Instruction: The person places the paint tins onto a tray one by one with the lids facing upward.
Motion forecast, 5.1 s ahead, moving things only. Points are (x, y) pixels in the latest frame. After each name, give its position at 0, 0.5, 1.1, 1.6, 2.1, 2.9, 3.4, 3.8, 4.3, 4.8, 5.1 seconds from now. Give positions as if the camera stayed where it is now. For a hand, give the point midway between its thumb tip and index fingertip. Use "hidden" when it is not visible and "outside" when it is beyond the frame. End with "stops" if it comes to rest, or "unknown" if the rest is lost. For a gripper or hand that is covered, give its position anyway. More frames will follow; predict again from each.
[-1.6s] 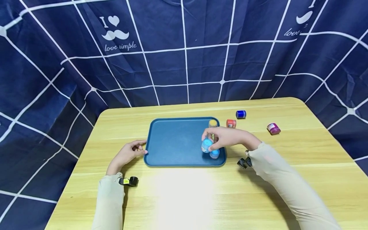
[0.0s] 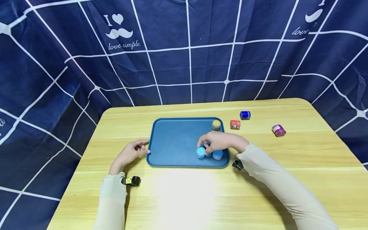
right hand: (207, 152) (206, 151) (230, 134) (259, 117) (283, 116) (294, 126) (289, 131) (288, 132) (288, 133) (289, 133) (291, 134)

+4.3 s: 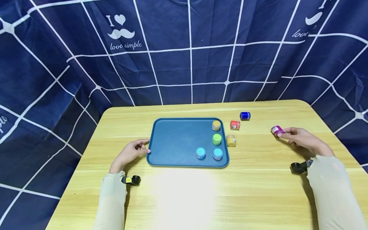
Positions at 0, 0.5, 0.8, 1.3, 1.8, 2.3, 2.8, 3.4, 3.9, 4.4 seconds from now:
magenta paint tin: (278, 131) (278, 131) (282, 131) (281, 131) (272, 129) (264, 128) (254, 126) (241, 123) (225, 123) (213, 128)
right hand: (287, 134) (288, 134) (291, 135) (289, 134) (282, 130) (274, 128) (264, 127) (250, 124) (234, 125) (220, 129)

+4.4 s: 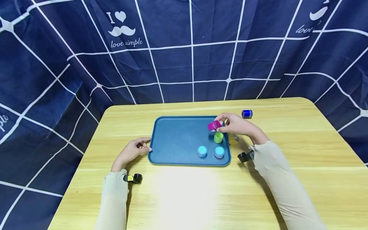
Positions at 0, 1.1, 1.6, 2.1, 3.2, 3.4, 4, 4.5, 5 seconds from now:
magenta paint tin: (214, 126) (204, 134) stops
right hand: (222, 127) (210, 134) (209, 135) (209, 135) (235, 125) (238, 128) (243, 135) (241, 138) (240, 139)

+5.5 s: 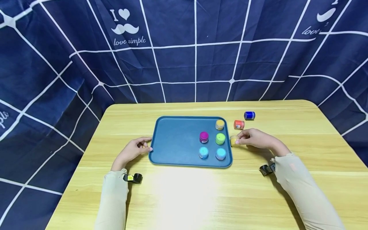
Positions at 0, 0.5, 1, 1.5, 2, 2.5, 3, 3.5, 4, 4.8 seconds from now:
yellow paint tin: (235, 141) (235, 142) (236, 139) (236, 132) (228, 126) (217, 123) (199, 130) stops
right hand: (243, 142) (243, 141) (244, 140) (243, 133) (236, 127) (225, 123) (218, 120) (214, 122) (207, 127) (204, 130)

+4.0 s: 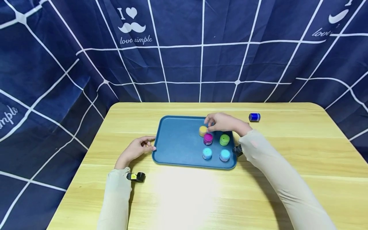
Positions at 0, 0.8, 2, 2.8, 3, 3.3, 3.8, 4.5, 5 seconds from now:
yellow paint tin: (203, 131) (204, 131) (209, 125) stops
right hand: (212, 128) (208, 131) (214, 124) (221, 117) (228, 115) (239, 115) (250, 122) (251, 127) (252, 127)

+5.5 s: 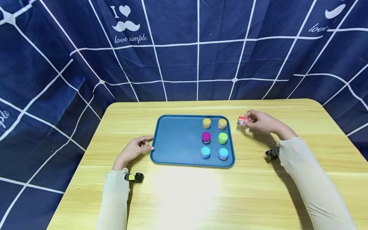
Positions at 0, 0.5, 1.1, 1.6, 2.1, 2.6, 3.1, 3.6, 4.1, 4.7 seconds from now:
red-orange paint tin: (243, 121) (235, 117) (213, 114) (203, 118) (197, 122) (195, 128) (194, 131) (193, 134) stops
right hand: (251, 123) (243, 119) (221, 116) (210, 119) (203, 123) (200, 129) (199, 131) stops

